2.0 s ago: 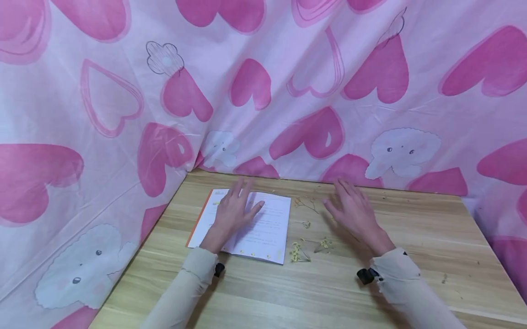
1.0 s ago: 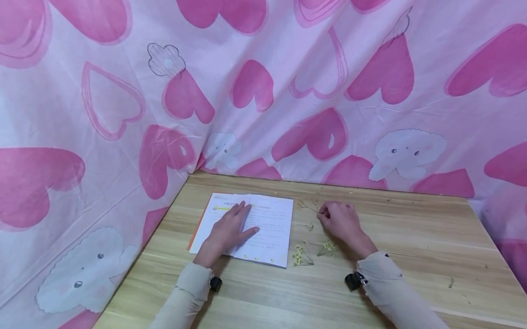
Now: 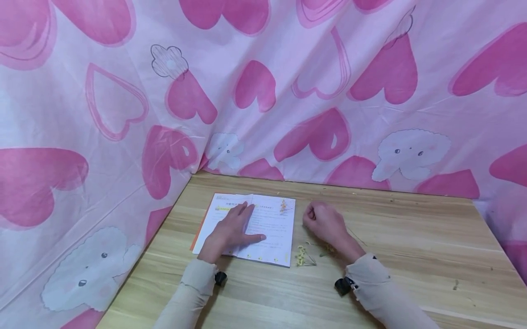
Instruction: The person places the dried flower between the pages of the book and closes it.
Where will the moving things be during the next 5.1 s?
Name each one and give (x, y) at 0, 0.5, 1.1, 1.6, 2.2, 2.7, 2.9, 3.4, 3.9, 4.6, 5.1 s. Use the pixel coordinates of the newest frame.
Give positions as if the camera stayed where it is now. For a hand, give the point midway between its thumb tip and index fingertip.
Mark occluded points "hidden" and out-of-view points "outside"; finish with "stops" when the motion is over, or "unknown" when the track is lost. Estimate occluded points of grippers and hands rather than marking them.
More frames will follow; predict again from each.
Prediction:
orange dried flower sprig: (287, 209) (264, 217) (263, 218) (263, 218) (263, 218) (263, 218) (262, 216) hidden hidden hidden hidden
left hand: (259, 221) (259, 221) (259, 222) (259, 223) (289, 252) (286, 243) (282, 239) (260, 227) (238, 214) (213, 211) (212, 216)
right hand: (310, 218) (285, 226) (288, 212) (290, 213) (290, 213) (297, 208) (296, 208) (289, 213) stops

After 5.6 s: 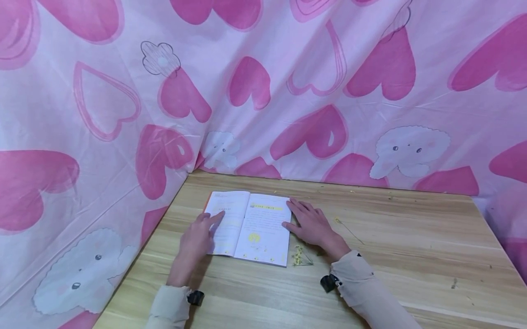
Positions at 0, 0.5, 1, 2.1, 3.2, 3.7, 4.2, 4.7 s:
yellow dried flower cluster: (300, 257) (300, 257) (300, 257) (300, 257) (302, 242) (301, 244) (300, 242) (298, 235)
left hand: (216, 223) (233, 220) (242, 218) (249, 220) stops
right hand: (286, 214) (286, 214) (286, 214) (301, 239) (313, 249) (317, 247) (317, 246) (316, 240)

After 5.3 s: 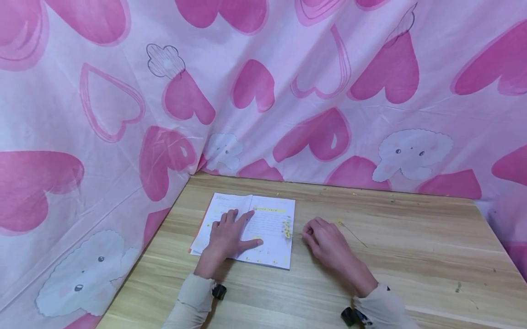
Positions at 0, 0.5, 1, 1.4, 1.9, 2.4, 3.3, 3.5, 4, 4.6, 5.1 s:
yellow dried flower cluster: (289, 230) (277, 228) (269, 225) (267, 227) (268, 225) (268, 225) (268, 225) (268, 225) (268, 225) (267, 222) (264, 219)
left hand: (257, 228) (258, 228) (258, 228) (258, 228) (258, 228) (258, 228) (284, 252) (288, 253) (291, 246) (286, 246) (276, 241)
right hand: (305, 237) (292, 235) (284, 231) (282, 233) (298, 215) (294, 212) (293, 213) (294, 213) (295, 212) (295, 211) (293, 215)

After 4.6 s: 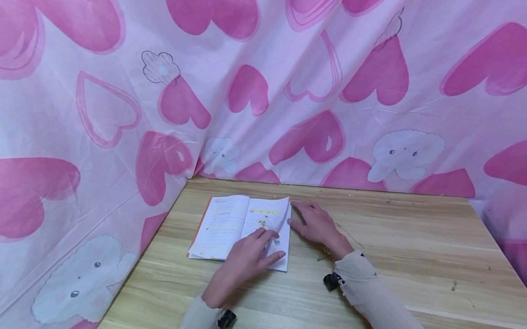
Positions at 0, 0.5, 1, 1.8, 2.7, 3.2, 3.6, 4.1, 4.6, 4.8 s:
left hand: (282, 247) (273, 243) (260, 234) (221, 223) (229, 235) (244, 235) stops
right hand: (292, 212) (289, 217) (289, 217) (289, 217) (290, 217) (302, 209) (310, 227) stops

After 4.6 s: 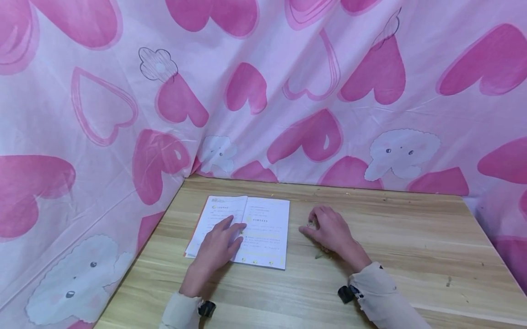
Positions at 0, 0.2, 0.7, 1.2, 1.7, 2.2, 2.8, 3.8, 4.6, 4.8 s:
tiny dried flower sprig: (311, 224) (309, 223) (305, 222) (303, 225) (293, 221) (276, 218) (267, 219) stops
right hand: (308, 227) (307, 229) (312, 229) (317, 231) (306, 226) (287, 227) (277, 228) (286, 214) stops

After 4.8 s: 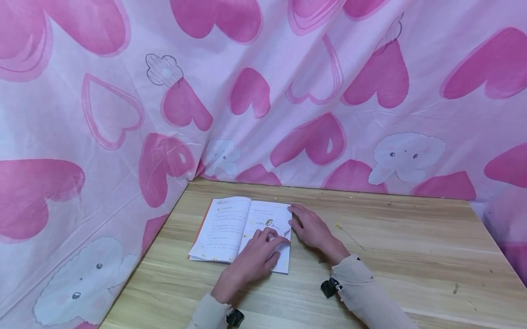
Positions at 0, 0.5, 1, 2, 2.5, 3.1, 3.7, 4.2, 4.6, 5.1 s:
left hand: (285, 249) (274, 244) (252, 233) (223, 230) (225, 235) (244, 230) (248, 234) stops
right hand: (290, 215) (290, 215) (289, 218) (288, 218) (288, 218) (289, 218) (298, 228) (326, 259) (324, 258) (320, 253)

